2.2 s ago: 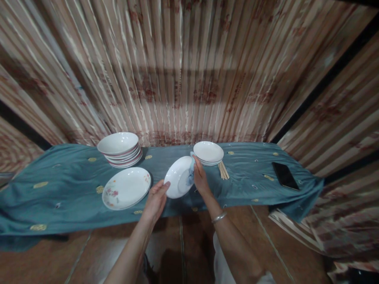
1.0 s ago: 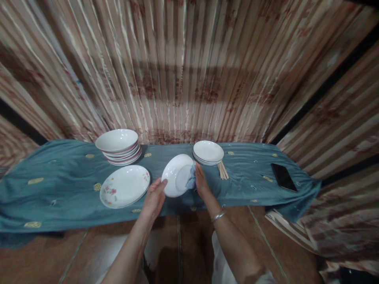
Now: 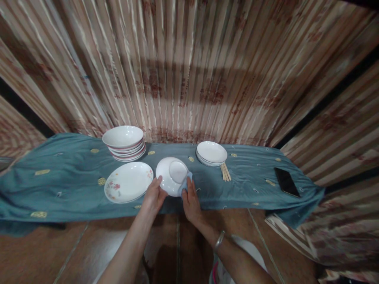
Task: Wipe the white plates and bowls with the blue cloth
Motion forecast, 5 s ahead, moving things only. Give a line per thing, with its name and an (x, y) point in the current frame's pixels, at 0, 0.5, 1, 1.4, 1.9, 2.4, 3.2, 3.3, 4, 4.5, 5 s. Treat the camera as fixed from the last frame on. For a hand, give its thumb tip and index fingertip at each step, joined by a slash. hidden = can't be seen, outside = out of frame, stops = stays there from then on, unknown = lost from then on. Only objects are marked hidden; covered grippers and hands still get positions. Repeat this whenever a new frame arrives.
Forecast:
small white bowl: (172, 176) (176, 172) (177, 174) (176, 175) (177, 173) (191, 167) (185, 175) (184, 176) (175, 176) (173, 175) (179, 171)
blue cloth: (185, 183) (179, 185) (180, 172) (185, 176) (178, 188) (179, 170) (197, 172) (197, 173) (188, 184) (179, 188) (169, 176)
left hand: (164, 176)/(165, 172) (169, 174)/(168, 173) (173, 176)/(172, 174) (172, 177)/(168, 177) (173, 177)/(170, 176) (181, 184)/(180, 180) (181, 185)/(181, 183) (180, 184)/(179, 182) (166, 177)/(163, 177) (166, 176)/(164, 176) (163, 173)/(167, 171)
right hand: (183, 190)/(187, 178) (175, 196)/(175, 178) (180, 177)/(182, 164) (186, 181)/(187, 169) (179, 198)/(176, 181) (181, 179)/(176, 165) (200, 164)/(196, 156) (200, 165)/(195, 159) (191, 179)/(191, 171) (176, 197)/(179, 180) (168, 186)/(165, 171)

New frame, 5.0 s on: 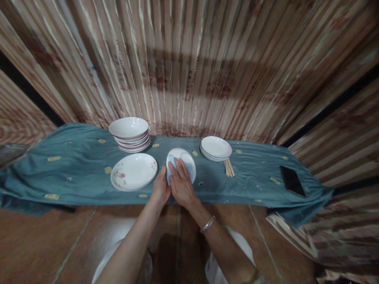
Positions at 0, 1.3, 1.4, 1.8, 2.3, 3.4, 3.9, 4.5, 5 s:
small white bowl: (182, 163) (184, 166) (185, 165) (189, 163) (190, 162) (190, 170) (184, 169) (184, 160) (191, 165)
blue cloth: (172, 167) (185, 183) (186, 183) (185, 176) (185, 175) (201, 165) (196, 172) (183, 191) (195, 190)
left hand: (167, 165)/(171, 162) (177, 173)/(175, 171) (178, 172)/(176, 170) (183, 172)/(179, 168) (182, 172)/(180, 169) (186, 178)/(185, 174) (179, 172)/(177, 169) (182, 166)/(179, 165) (191, 178)/(195, 178)
right hand: (171, 177)/(168, 163) (187, 197)/(176, 188) (188, 197)/(178, 187) (181, 190)/(176, 176) (184, 186)/(179, 172) (205, 160)/(202, 151) (198, 170)/(200, 162) (183, 183)/(186, 173) (195, 178)/(193, 175)

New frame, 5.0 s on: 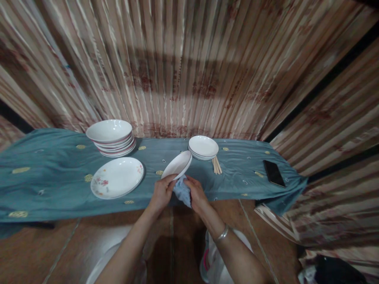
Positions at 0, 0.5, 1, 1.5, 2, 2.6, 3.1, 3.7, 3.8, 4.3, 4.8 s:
small white bowl: (177, 166) (179, 174) (177, 177) (176, 178) (181, 176) (179, 176) (180, 177) (180, 176) (179, 176) (183, 160) (202, 146)
blue cloth: (182, 191) (199, 167) (206, 176) (194, 170) (159, 175) (178, 197) (198, 179) (203, 184) (201, 186) (206, 184) hidden
left hand: (178, 180)/(182, 179) (183, 192)/(187, 194) (175, 192)/(159, 172) (166, 185)/(164, 178) (144, 177)/(158, 179) (145, 176)/(156, 177) (157, 177)/(160, 178) (168, 185)/(163, 177) (168, 184)/(162, 177) (170, 170)/(163, 163) (190, 150)/(185, 146)
right hand: (182, 180)/(180, 177) (199, 172)/(197, 163) (192, 168)/(189, 161) (182, 168)/(176, 160) (167, 180)/(155, 177) (186, 194)/(177, 201) (202, 181)/(193, 180) (200, 175)/(200, 184) (197, 177)/(198, 185) (204, 167)/(201, 168) unknown

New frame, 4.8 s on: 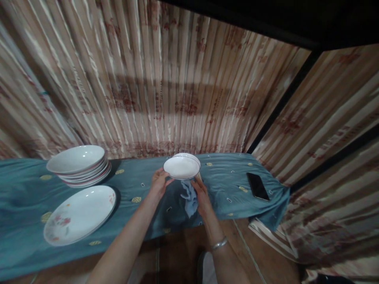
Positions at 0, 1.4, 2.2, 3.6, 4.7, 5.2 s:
blue cloth: hidden (155, 218) (114, 242) (152, 231) (161, 204) (144, 198)
white plate with floral pattern: (81, 214) (81, 214) (79, 217) (108, 208) (150, 204) (153, 204)
left hand: (170, 173)/(164, 169) (135, 204)/(132, 193) unknown

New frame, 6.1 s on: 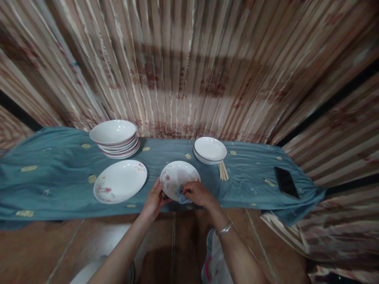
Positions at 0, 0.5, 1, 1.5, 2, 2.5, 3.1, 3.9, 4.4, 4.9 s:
blue cloth: (183, 195) (183, 176) (168, 172) (166, 172) (182, 170) (169, 170) (173, 196) (189, 178) (174, 176) (178, 191)
right hand: (186, 194)/(180, 197) (189, 175)/(183, 173) (169, 177)/(165, 166) (169, 177)/(161, 167) (184, 173)/(184, 162) (168, 181)/(164, 170) (173, 198)/(167, 196) (192, 181)/(185, 179) (178, 185)/(168, 178) (185, 198)/(174, 201)

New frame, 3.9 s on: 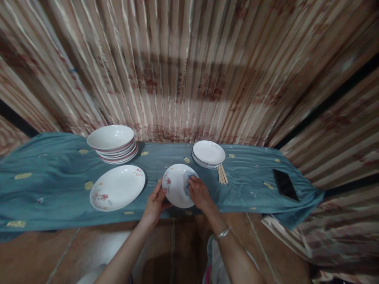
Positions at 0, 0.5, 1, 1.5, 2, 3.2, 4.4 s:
blue cloth: (188, 182) (173, 181) (177, 197) (190, 184) (182, 173) (183, 178) (170, 199)
left hand: (169, 187)/(164, 178) (168, 188)/(163, 178) (169, 188)/(162, 178) (170, 187)/(164, 177) (172, 190)/(164, 177) (175, 193)/(165, 178) (167, 191)/(165, 179)
right hand: (191, 186)/(184, 183) (177, 190)/(167, 183) (184, 204)/(173, 206) (194, 189)/(187, 189) (183, 178)/(183, 165) (188, 175)/(186, 163) (165, 193)/(163, 199)

